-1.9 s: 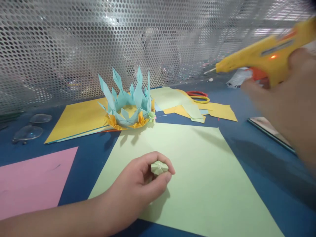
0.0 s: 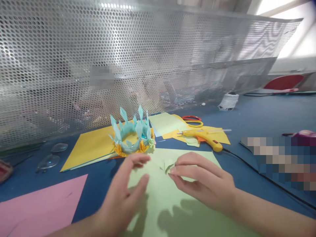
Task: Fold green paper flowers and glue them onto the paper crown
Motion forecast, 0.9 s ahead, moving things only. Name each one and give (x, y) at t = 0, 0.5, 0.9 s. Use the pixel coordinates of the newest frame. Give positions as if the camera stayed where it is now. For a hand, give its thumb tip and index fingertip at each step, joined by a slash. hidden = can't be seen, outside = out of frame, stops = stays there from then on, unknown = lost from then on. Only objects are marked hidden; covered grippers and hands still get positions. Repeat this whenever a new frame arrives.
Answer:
green paper flower: (167, 167) (168, 175) (167, 180)
left hand: (145, 169)/(147, 158) (120, 145)/(126, 136) (134, 155)/(132, 151)
right hand: (175, 171)/(172, 176) (177, 181)/(172, 183) (180, 186)/(172, 187)

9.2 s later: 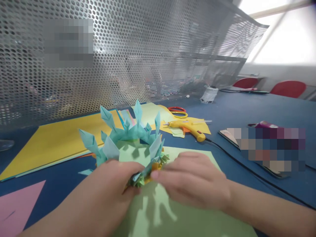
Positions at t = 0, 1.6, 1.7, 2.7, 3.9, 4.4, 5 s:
green paper flower: (139, 180) (124, 166) stops
left hand: (135, 186)/(142, 196) (118, 171)/(128, 172) (118, 171)/(129, 172) (120, 171)/(131, 173) (120, 172)/(129, 172) stops
right hand: (162, 175)/(153, 175) (156, 166)/(157, 156) (155, 166)/(157, 156) (157, 167)/(158, 159) stops

